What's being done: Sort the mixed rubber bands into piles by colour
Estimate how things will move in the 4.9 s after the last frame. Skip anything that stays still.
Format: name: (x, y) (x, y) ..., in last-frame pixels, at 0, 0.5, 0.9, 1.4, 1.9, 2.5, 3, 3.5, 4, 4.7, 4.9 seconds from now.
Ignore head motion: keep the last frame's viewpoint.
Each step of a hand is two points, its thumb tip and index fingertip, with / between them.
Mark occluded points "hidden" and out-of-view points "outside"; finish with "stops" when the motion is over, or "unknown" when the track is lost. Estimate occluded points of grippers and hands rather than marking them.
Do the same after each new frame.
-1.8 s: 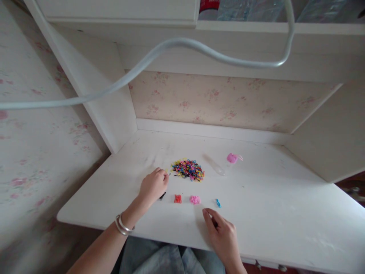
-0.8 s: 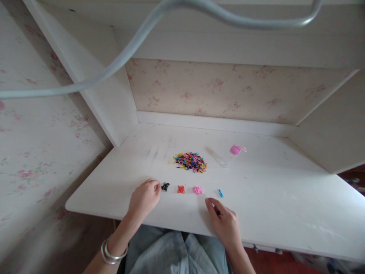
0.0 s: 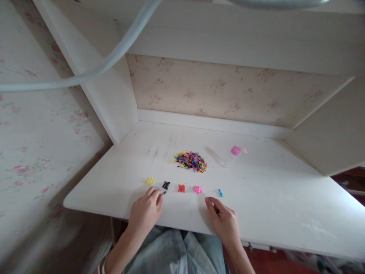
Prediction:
black rubber band: (164, 193) (161, 185) (164, 182) (161, 182) (163, 182) (165, 182) hidden hidden hidden hidden hidden
black rubber band: (180, 167) (180, 167) (180, 167) (180, 167) (180, 167) (180, 167) (180, 167) (180, 167) (179, 164) (170, 187) (169, 188)
left hand: (162, 196)/(162, 195) (157, 187)/(158, 187) (162, 184)/(162, 185) (156, 185)/(160, 184) (159, 184)/(161, 185) (161, 184)/(163, 187) (152, 186)/(153, 183) (140, 193)/(133, 207) (142, 194)/(134, 207) (145, 191)/(136, 205) (145, 192)/(136, 205)
right hand: (209, 201)/(206, 201) (209, 202)/(206, 202) (209, 202)/(206, 202) (208, 201)/(205, 202) (208, 201)/(205, 201) (208, 201)/(205, 202) (209, 194)/(206, 197) (176, 166)/(181, 169) (180, 165)/(181, 169) (173, 191)/(172, 195) (172, 193)/(170, 197)

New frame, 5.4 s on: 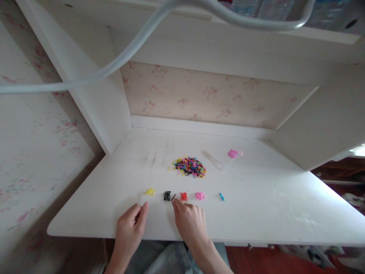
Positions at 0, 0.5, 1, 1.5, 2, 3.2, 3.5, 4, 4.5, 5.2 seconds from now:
pink rubber band: hidden hidden hidden hidden hidden (181, 176) (200, 190) (205, 194) hidden hidden
left hand: (147, 208)/(139, 224) (148, 207)/(140, 224) (150, 207)/(142, 223) (181, 182)/(178, 182) (180, 175)/(179, 176) (180, 177)/(178, 178) (199, 192)/(195, 194) (205, 196)/(202, 200) (183, 192)/(183, 192) (160, 199)/(157, 212)
right hand: (177, 204)/(176, 207) (175, 205)/(175, 207) (180, 206)/(178, 202) (226, 205)/(223, 203) (228, 208)/(225, 206) (227, 209)/(223, 207) (227, 209)/(223, 208) (227, 209)/(223, 208) (226, 210)/(222, 208) (198, 177)/(198, 179)

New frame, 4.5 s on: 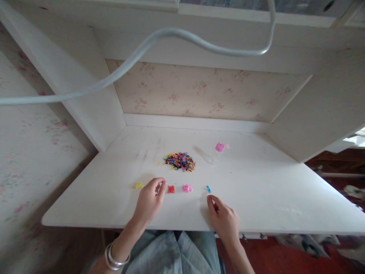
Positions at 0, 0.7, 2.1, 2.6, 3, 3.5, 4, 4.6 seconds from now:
pink rubber band: hidden (183, 170) (189, 186) hidden hidden hidden hidden hidden
left hand: (165, 183)/(166, 184) (144, 191)/(141, 203) (162, 177)/(162, 185) (169, 162)/(170, 162) stops
right hand: (210, 200)/(207, 199) (184, 170)/(185, 172) (192, 185)/(191, 187) (194, 186)/(192, 190) stops

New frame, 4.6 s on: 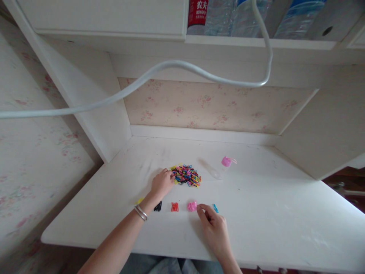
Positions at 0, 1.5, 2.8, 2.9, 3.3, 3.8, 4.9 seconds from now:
yellow rubber band: (173, 180) (176, 166) (152, 198) (148, 202) hidden hidden hidden
left hand: (174, 176)/(173, 177) (175, 169)/(175, 170) (150, 202)/(154, 198) (146, 205)/(149, 202) (151, 212)/(154, 208) (154, 225)/(160, 218) (152, 220)/(157, 212)
right hand: (199, 209)/(195, 212) (200, 207)/(197, 210) (203, 208)/(199, 208) (201, 208)/(198, 209) (200, 208)/(198, 209) (197, 208)/(195, 210) (199, 188)/(199, 190)

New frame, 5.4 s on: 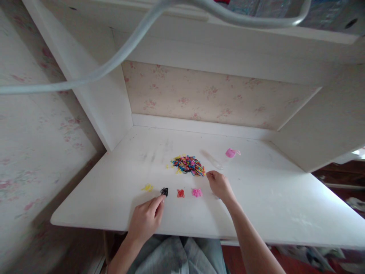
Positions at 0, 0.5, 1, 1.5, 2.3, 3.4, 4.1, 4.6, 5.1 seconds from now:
black rubber band: (206, 174) (209, 169) (212, 168) (163, 191) (160, 192) hidden hidden hidden hidden
yellow rubber band: (168, 166) (168, 166) (168, 166) (168, 166) (168, 166) (168, 166) (160, 168) (143, 188) hidden
left hand: (162, 204)/(166, 198) (162, 204)/(166, 197) (162, 203)/(166, 197) (134, 192)/(135, 188) (137, 190)/(139, 187) (160, 177)/(156, 177) (160, 166)/(160, 168) (142, 186)/(142, 187) (142, 188)/(142, 188)
right hand: (208, 173)/(206, 176) (211, 169)/(209, 170) (214, 167)/(212, 168) (167, 189)/(166, 192) (162, 199)/(161, 202) (207, 212)/(201, 209) stops

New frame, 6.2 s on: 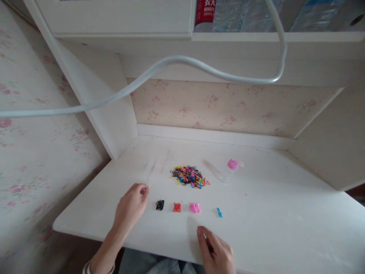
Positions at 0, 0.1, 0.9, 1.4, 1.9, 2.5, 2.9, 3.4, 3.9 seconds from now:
yellow rubber band: (148, 189) (138, 193) hidden hidden hidden hidden hidden hidden hidden
pink rubber band: hidden hidden hidden (191, 183) (198, 180) (201, 180) (199, 195) (197, 210) hidden
left hand: (147, 189)/(147, 189) (137, 191)/(137, 192) (133, 199)/(133, 198) (130, 203)/(131, 201) (129, 203)/(129, 201) (129, 202)/(129, 201) (131, 203)/(131, 202) stops
right hand: (201, 236)/(197, 231) (200, 236)/(197, 231) (199, 198)/(198, 198) (193, 184)/(194, 188) (199, 180)/(197, 182) (202, 177)/(201, 180) (202, 199)/(200, 199) (201, 215)/(197, 212) (200, 208)/(199, 208)

